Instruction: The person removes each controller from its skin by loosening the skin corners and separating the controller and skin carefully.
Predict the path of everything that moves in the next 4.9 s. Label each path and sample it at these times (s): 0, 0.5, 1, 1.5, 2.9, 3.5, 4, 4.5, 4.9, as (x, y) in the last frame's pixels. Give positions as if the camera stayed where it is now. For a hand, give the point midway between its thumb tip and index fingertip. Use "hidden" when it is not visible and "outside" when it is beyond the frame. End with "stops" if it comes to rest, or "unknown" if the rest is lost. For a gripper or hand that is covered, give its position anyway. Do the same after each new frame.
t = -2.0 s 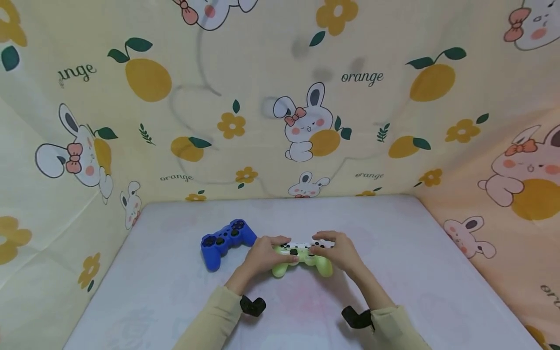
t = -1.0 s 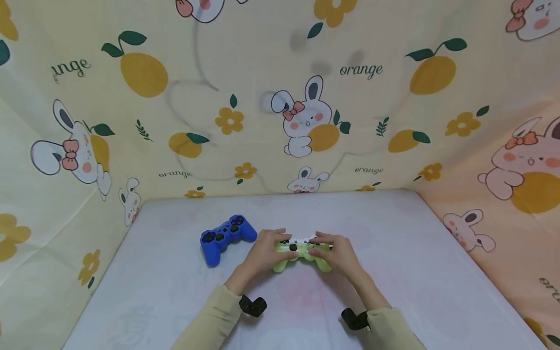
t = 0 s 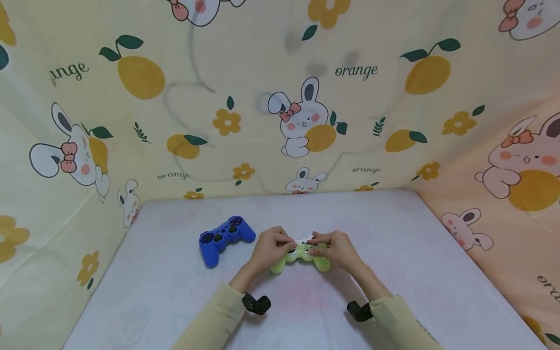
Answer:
left hand: (301, 243) (299, 244) (298, 252) (296, 253) (289, 247) (284, 254) stops
right hand: (313, 247) (313, 247) (313, 247) (313, 247) (313, 247) (313, 246) (313, 246) (314, 248) (327, 256)

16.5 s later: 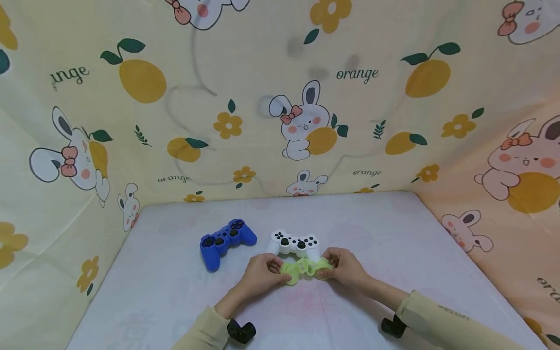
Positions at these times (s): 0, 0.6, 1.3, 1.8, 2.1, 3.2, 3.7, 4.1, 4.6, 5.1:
light green silicone controller skin: (305, 267) (308, 277) (312, 275) (313, 270) (314, 268) (319, 268) (318, 267) (318, 268) (322, 266) (322, 266)
left hand: (293, 273) (292, 273) (298, 269) (298, 265) (299, 263) (302, 263) stops
right hand: (325, 269) (328, 276) (331, 275) (332, 269) (334, 264) (343, 260) (347, 262) stops

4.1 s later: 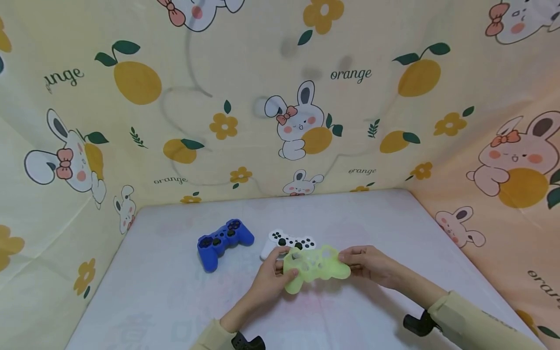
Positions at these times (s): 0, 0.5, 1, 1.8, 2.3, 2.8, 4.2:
light green silicone controller skin: (315, 265) (319, 264) (319, 264) (327, 254) (333, 249) (338, 246) (357, 247)
left hand: (301, 260) (303, 259) (301, 260) (309, 248) (315, 246) (320, 245) (339, 251)
right hand: (343, 259) (346, 256) (347, 259) (356, 252) (362, 249) (368, 246) (382, 243)

